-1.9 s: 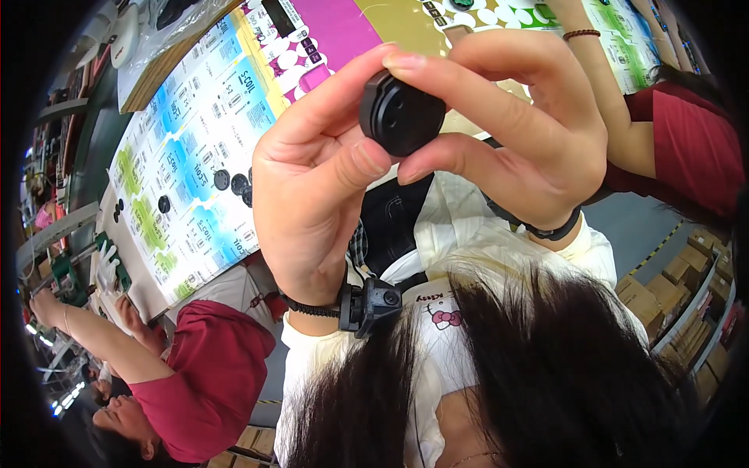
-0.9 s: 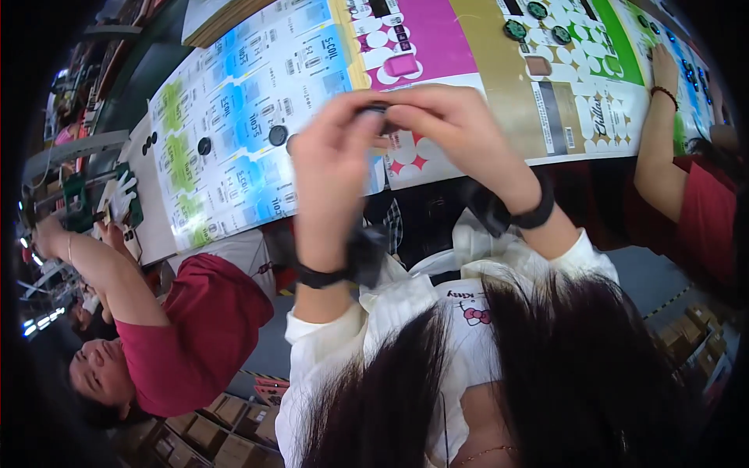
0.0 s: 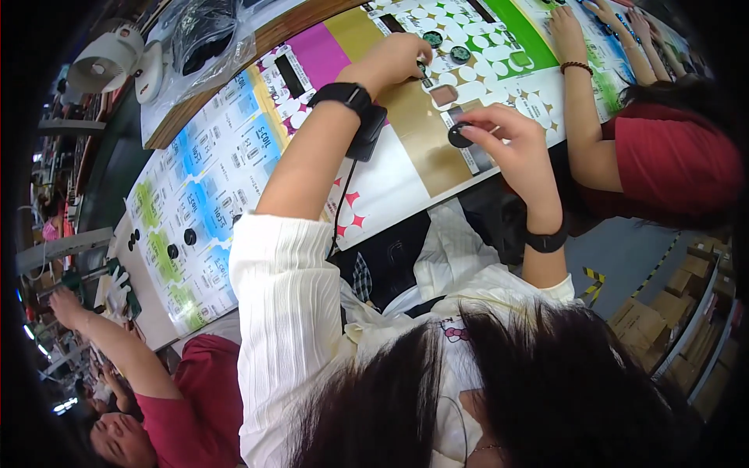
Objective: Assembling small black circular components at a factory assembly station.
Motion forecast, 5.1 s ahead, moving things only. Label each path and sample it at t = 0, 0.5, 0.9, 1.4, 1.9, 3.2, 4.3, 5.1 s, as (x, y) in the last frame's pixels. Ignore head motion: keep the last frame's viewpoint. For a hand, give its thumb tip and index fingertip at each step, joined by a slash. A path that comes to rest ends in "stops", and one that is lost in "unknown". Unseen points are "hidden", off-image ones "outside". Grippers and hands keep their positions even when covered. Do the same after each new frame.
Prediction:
black round housing with green circuit board: (418, 68) (400, 120) (349, 175) (349, 194) (353, 203) (324, 224) hidden (188, 233)
black round cover: (461, 135) (437, 124) (371, 168) (364, 197) (371, 200) (324, 217) hidden (188, 233)
left hand: (416, 65)/(425, 48) (393, 117)/(396, 100) (361, 171)/(355, 134) (341, 201)/(354, 144) (347, 207)/(357, 144) (359, 200)/(349, 177) (230, 96)/(224, 77) (376, 45)/(369, 37)
right hand: (464, 134)/(459, 121) (447, 122)/(440, 103) (397, 167)/(384, 133) (399, 217)/(371, 167) (403, 215)/(374, 168) (371, 203)/(349, 171) (319, 207)/(315, 196) (331, 191)/(326, 182)

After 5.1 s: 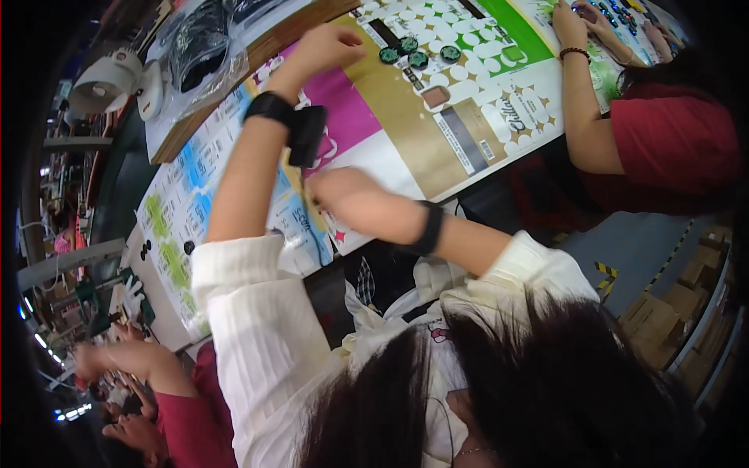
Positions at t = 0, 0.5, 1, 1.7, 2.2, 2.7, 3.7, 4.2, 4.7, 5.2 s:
black round housing with green circuit board: (389, 55) (387, 78) (375, 178) (357, 202) (350, 204) (356, 202) (349, 211) (348, 196) (184, 254) hidden
black round cover: hidden (452, 116) (380, 189) (369, 194) (360, 208) (364, 205) (356, 219) (342, 194) (184, 254) hidden
black round housing with green circuit board: hidden hidden hidden hidden hidden hidden hidden (381, 63) (399, 53) (332, 175)
left hand: (362, 52)/(356, 44) (396, 77)/(386, 70) (380, 188)/(375, 146) (344, 217)/(345, 147) (337, 211)/(349, 159) (343, 216)/(351, 163) (322, 223)/(343, 164) (344, 190)/(339, 172) (183, 248)/(181, 238) (212, 229)/(194, 221)
right hand: (328, 200)/(322, 191) (464, 119)/(457, 97) (406, 169)/(388, 132) (391, 217)/(361, 154) (397, 239)/(362, 180) (396, 224)/(370, 176) (389, 231)/(364, 189) (358, 206)/(339, 173) (405, 66)/(410, 23) (312, 200)/(280, 178)

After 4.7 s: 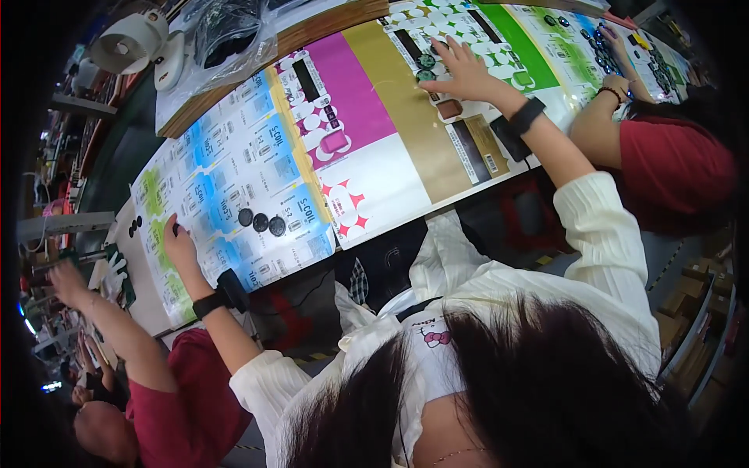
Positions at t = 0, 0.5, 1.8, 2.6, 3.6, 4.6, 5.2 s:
black round housing with green circuit board: (426, 77) hidden (360, 179) (377, 204) (368, 203) hidden (192, 239)
black round cover: (277, 226) (277, 226) (394, 185) (397, 201) (378, 202) hidden (192, 239)
black round housing with green circuit board: (426, 61) (351, 162) stops
black round cover: (261, 222) (261, 222) (261, 222) (261, 222) (261, 222) hidden (428, 172)
left hand: (177, 222)/(176, 212) (211, 207)/(194, 196) (358, 177)/(351, 153) (357, 210)/(361, 168) (372, 209)/(367, 165) (196, 233)/(184, 224) (352, 168)/(359, 155)
right hand: (427, 75)/(437, 37) (321, 189)/(292, 161) (414, 181)/(401, 159) (407, 218)/(398, 167) (402, 209)/(378, 179) (265, 236)/(256, 228) (441, 170)/(432, 155)

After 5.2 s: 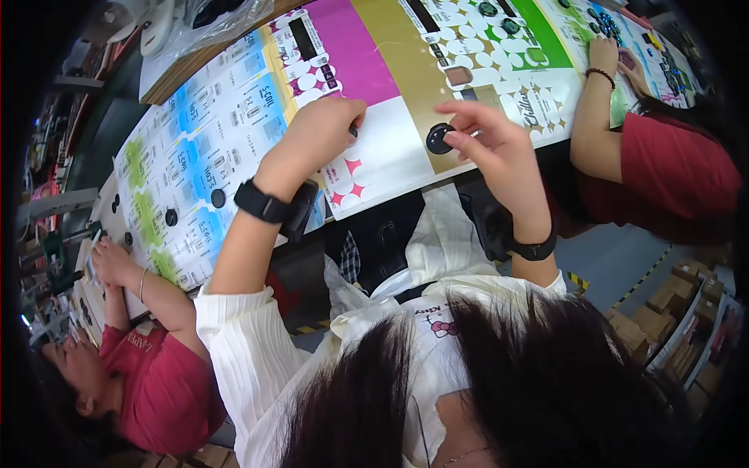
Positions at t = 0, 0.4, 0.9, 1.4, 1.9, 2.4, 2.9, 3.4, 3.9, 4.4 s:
black round housing with green circuit board: (353, 126) (400, 126) (396, 143) (406, 147) (412, 153) (392, 159) (233, 182) (208, 179) (184, 176) (184, 176)
black round cover: (440, 139) (434, 126) (435, 138) (442, 150) (433, 157) (395, 154) (233, 180) (208, 178) (184, 176) (184, 176)
black round housing with green circuit board: hidden hidden hidden hidden hidden hidden hidden hidden (513, 1) (471, 12)
black round cover: (218, 198) (218, 198) (218, 198) (218, 198) (218, 198) (218, 198) (267, 159) (356, 106) (479, 62) (561, 105)
left hand: (350, 133)/(357, 119) (404, 130)/(405, 98) (403, 147)/(399, 110) (379, 151)/(401, 108) (394, 161)/(407, 110) (383, 154)/(385, 119) (228, 183)/(233, 162) (186, 175)/(181, 151) (458, 56)/(462, 52) (472, 9)/outside
right hand: (452, 139)/(443, 121) (449, 121)/(448, 102) (438, 158)/(431, 109) (432, 166)/(429, 114) (430, 175)/(431, 127) (400, 175)/(391, 122) (265, 193)/(250, 164) (223, 190)/(227, 186) (481, 77)/(473, 47) (566, 111)/(567, 103)

